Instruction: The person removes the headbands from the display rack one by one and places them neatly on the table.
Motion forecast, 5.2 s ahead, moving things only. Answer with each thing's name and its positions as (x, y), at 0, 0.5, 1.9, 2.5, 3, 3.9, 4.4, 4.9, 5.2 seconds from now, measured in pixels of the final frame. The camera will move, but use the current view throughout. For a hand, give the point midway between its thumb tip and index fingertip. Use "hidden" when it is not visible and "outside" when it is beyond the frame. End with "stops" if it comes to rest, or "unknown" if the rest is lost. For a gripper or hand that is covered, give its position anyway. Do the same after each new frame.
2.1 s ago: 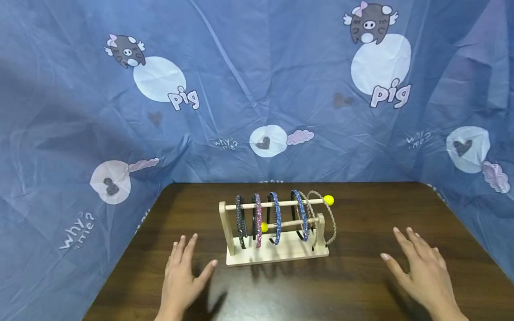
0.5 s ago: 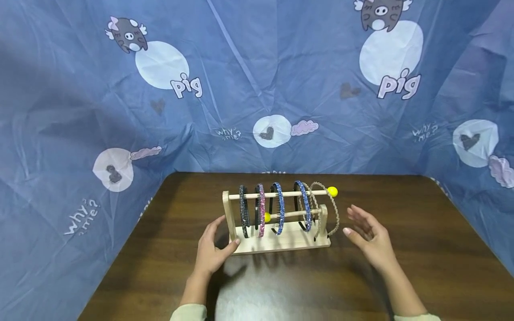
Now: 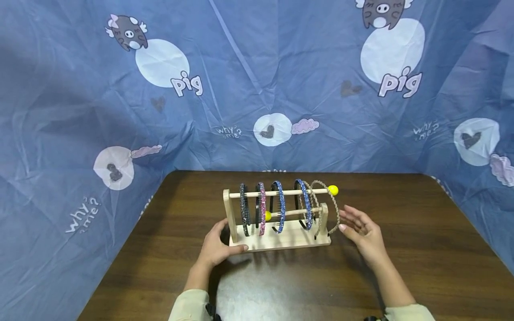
beige braided headband: (325, 207) (325, 207) (328, 194) (346, 190) (350, 197) (353, 189) (350, 190) (343, 191) (342, 193)
left hand: (237, 228) (238, 237) stops
right hand: (336, 214) (330, 220) (338, 211) (346, 203) (350, 204) (337, 201) (333, 202) (327, 200) (326, 201)

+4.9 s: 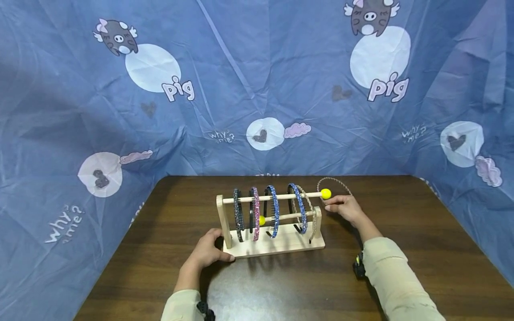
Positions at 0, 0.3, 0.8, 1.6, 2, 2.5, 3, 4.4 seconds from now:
right hand: (320, 202) (319, 203) (319, 209) (321, 205) (323, 204) (324, 205) (321, 213) (310, 223)

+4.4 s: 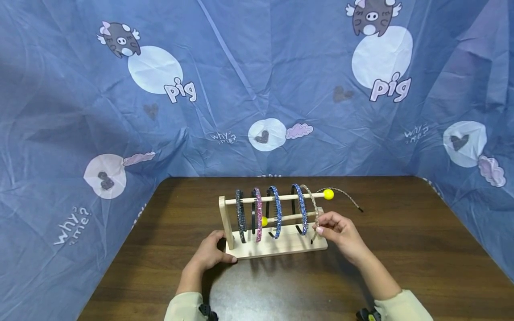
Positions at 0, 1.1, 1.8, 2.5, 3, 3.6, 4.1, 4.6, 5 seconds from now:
beige braided headband: (308, 212) (334, 188) (349, 191) (364, 193) (374, 192) (390, 194) (400, 195) (390, 196) (384, 200)
right hand: (312, 224) (334, 205) (344, 206) (358, 208) (368, 205) (376, 203) (378, 204) (372, 206) (369, 206)

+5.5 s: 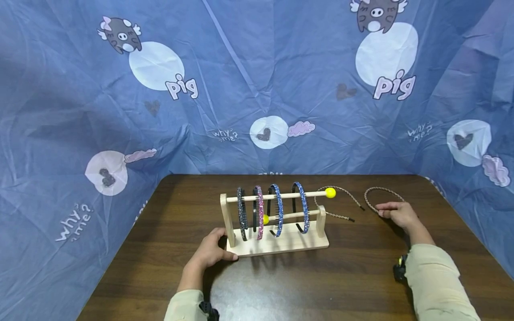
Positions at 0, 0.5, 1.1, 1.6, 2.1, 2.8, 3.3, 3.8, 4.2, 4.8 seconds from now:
blue rhinestone headband: (302, 206) (302, 206) (302, 206) (302, 206) (302, 206) (302, 206) (302, 207) (306, 204) (313, 199) (329, 188)
right hand: (369, 207) (370, 204) (365, 206) (354, 212) (341, 218) (315, 223) (300, 228) (303, 224) (310, 219) (325, 206)

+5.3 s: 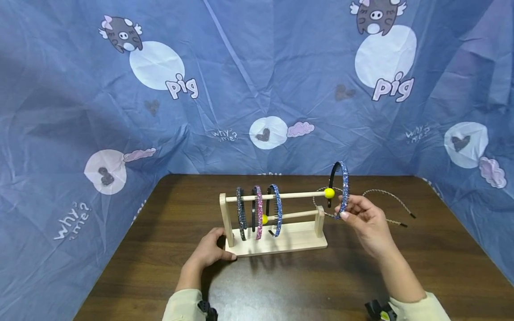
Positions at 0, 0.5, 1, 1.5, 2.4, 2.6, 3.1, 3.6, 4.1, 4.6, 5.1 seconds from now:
blue rhinestone headband: (340, 188) (349, 200) (359, 209) (362, 219) (349, 240) stops
right hand: (334, 204) (341, 215) (343, 225) (342, 233) (338, 249) (337, 249) (336, 248) (335, 241) (316, 233) (298, 229) (275, 228)

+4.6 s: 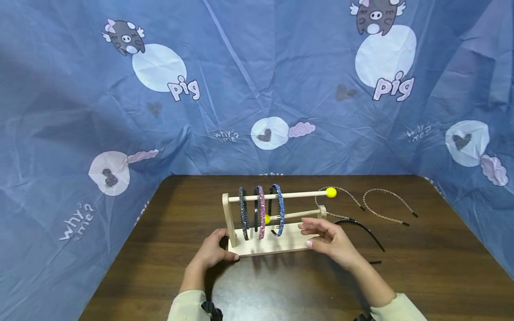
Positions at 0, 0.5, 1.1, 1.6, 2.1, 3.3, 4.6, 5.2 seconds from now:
blue rhinestone headband: (278, 209) (278, 209) (279, 209) (294, 199) (311, 192) (349, 187) (393, 219) (378, 232)
right hand: (300, 228) (277, 228) (276, 228) (291, 217) (309, 207) (346, 200) (378, 223) (381, 237)

